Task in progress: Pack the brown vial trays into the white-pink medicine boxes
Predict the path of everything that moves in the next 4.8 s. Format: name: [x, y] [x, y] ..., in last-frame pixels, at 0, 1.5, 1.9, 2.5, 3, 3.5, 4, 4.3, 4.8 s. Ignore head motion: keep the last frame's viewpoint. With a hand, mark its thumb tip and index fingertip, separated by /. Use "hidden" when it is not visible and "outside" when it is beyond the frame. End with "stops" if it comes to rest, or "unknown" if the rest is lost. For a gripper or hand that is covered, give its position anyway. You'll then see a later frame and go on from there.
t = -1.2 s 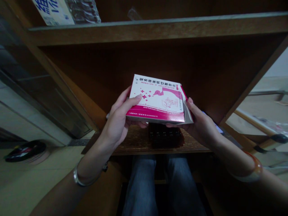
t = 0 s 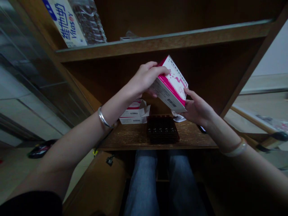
white-pink medicine box: [170, 84] [128, 100] stops
brown vial tray pack: hidden [178, 98] [176, 99] [166, 113] [163, 116] [159, 117] stops
folded white paper leaflet: hidden [187, 91] [186, 92] [176, 102] [175, 105] [172, 112] [176, 108] [181, 98] [179, 109]
left hand: [167, 71]/[166, 69] [119, 99]/[120, 104] unknown
right hand: [183, 88]/[173, 96] [182, 90]/[179, 90] [179, 91]/[174, 92] [168, 102]/[165, 105] [168, 103]/[168, 106] [164, 111]/[168, 115] [168, 108]/[171, 113] [181, 99]/[184, 100] [178, 111]/[178, 108]

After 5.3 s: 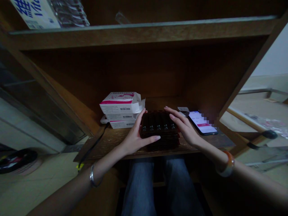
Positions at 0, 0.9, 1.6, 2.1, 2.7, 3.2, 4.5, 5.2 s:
left hand: [160, 139]/[147, 109] [155, 144]/[139, 115] [150, 147]/[142, 155] [148, 147]/[147, 151] [147, 148]/[146, 150] [145, 149]/[145, 151] stops
right hand: [169, 116]/[163, 110] [181, 127]/[180, 121] [176, 143]/[189, 151] [178, 143]/[187, 152] [178, 144]/[185, 153] stops

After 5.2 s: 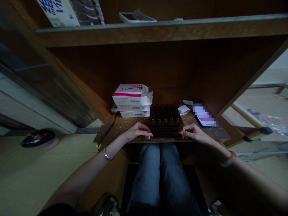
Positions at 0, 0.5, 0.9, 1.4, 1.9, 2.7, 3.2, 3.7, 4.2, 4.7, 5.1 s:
left hand: [152, 136]/[152, 136] [152, 137]/[151, 135] [152, 136]/[151, 135] [158, 135]/[152, 139] [158, 141]/[155, 140] [159, 126]/[163, 112] [159, 126]/[162, 112] [160, 129]/[161, 112] [156, 123]/[150, 107] [157, 115]/[155, 118] [157, 115]/[156, 117]
right hand: [179, 133]/[184, 140] [179, 132]/[183, 140] [179, 132]/[183, 140] [179, 132]/[183, 140] [179, 133]/[183, 140] [178, 124]/[172, 112] [176, 126]/[172, 112] [174, 129]/[172, 112] [182, 119]/[180, 104] [173, 113]/[173, 114] [171, 112]/[174, 112]

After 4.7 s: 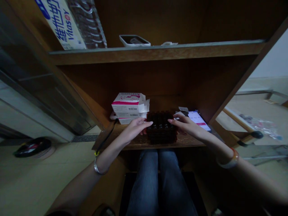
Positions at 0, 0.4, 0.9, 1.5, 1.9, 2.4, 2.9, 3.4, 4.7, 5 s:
brown vial tray pack: [161, 122] [161, 121] [161, 119] [162, 115] [162, 113] [159, 115] [164, 114] [167, 113] [156, 110] [155, 110]
left hand: [154, 122]/[152, 125] [154, 122]/[153, 124] [153, 119]/[153, 116] [153, 118]/[149, 111] [155, 122]/[152, 106] [163, 124]/[156, 111] [158, 115]/[157, 107] [149, 115]/[150, 98] [154, 112]/[147, 108] [150, 109]/[149, 106]
right hand: [168, 120]/[169, 120] [167, 119]/[170, 119] [169, 118]/[171, 117] [169, 114]/[172, 107] [168, 119]/[167, 106] [162, 124]/[164, 108] [166, 115]/[167, 109] [169, 110]/[169, 109] [176, 103]/[170, 126] [174, 109]/[171, 124]

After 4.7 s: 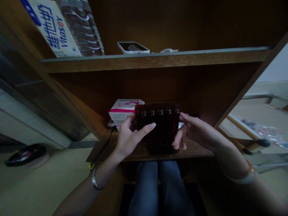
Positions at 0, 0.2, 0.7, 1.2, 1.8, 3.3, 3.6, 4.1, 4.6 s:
brown vial tray pack: [158, 122] [156, 121] [165, 130] [173, 119] [167, 118] [160, 125] [161, 126] [162, 128] [163, 118]
right hand: [179, 114]/[173, 140] [177, 120]/[174, 137] [177, 127]/[169, 112] [170, 133]/[176, 120] [171, 117]/[169, 119] [174, 117]/[177, 131] [177, 125]/[173, 101] [174, 130]/[170, 121] [163, 126]/[166, 118]

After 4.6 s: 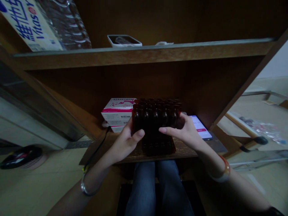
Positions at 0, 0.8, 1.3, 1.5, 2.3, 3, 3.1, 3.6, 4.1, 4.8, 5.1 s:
white-pink medicine box: [120, 109] [120, 109] [120, 109] [120, 109] [120, 109] [121, 109] [123, 111] [128, 116] [131, 120] [136, 124] [138, 125]
brown vial tray pack: [158, 119] [145, 115] [140, 113] [140, 114] [156, 120] [173, 111] [174, 111] [176, 112] [180, 113] [177, 118] [176, 125]
folded white paper leaflet: hidden [180, 109] [168, 102] [168, 110] [169, 120] [183, 108] [185, 108] [188, 117] [192, 121] [186, 123] [181, 131]
left hand: [145, 127]/[146, 114] [136, 114]/[139, 113] [129, 113]/[137, 111] [131, 114]/[136, 109] [148, 127]/[149, 117] [129, 119]/[136, 99] [132, 124]/[139, 101] [151, 129]/[149, 93] [151, 133]/[154, 95] [154, 134]/[159, 102] [155, 134]/[162, 108]
right hand: [157, 128]/[161, 118] [183, 115]/[178, 109] [169, 121]/[167, 103] [175, 124]/[166, 116] [156, 125]/[158, 120] [175, 111]/[173, 111] [176, 110]/[173, 110] [170, 118]/[179, 109] [173, 120]/[185, 108] [168, 125]/[177, 113] [165, 139]/[170, 119]

